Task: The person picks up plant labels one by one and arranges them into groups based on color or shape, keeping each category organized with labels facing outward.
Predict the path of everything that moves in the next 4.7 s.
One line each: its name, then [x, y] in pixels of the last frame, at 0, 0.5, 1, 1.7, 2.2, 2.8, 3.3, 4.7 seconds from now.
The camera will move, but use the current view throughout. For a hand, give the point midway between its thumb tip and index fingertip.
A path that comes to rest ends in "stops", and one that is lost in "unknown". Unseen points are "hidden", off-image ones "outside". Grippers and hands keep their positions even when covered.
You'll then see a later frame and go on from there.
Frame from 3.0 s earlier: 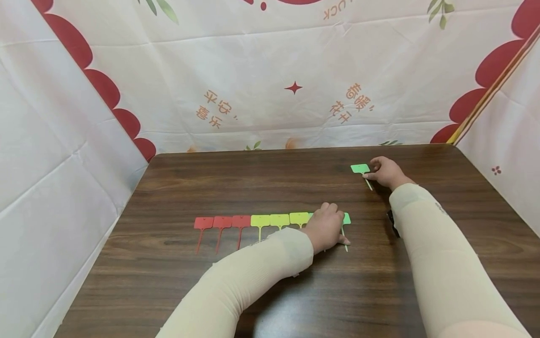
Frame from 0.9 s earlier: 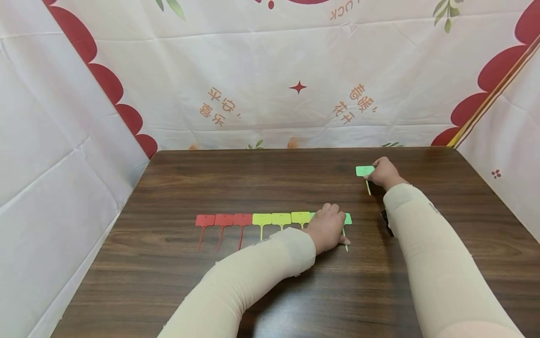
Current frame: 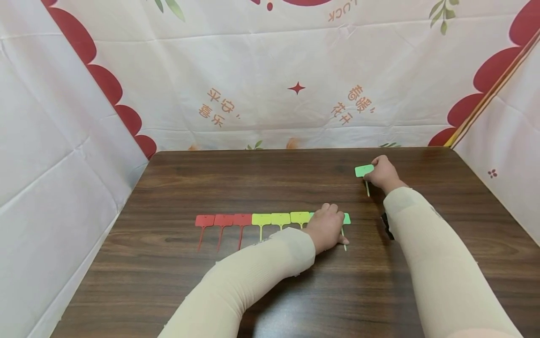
green plant label: [364, 172] [367, 174] [366, 175] [364, 184] [365, 198] [363, 212] [360, 216] [361, 218]
right hand: [379, 171] [380, 173] [379, 173] [376, 182] [378, 197] [375, 212] [373, 216] [373, 219]

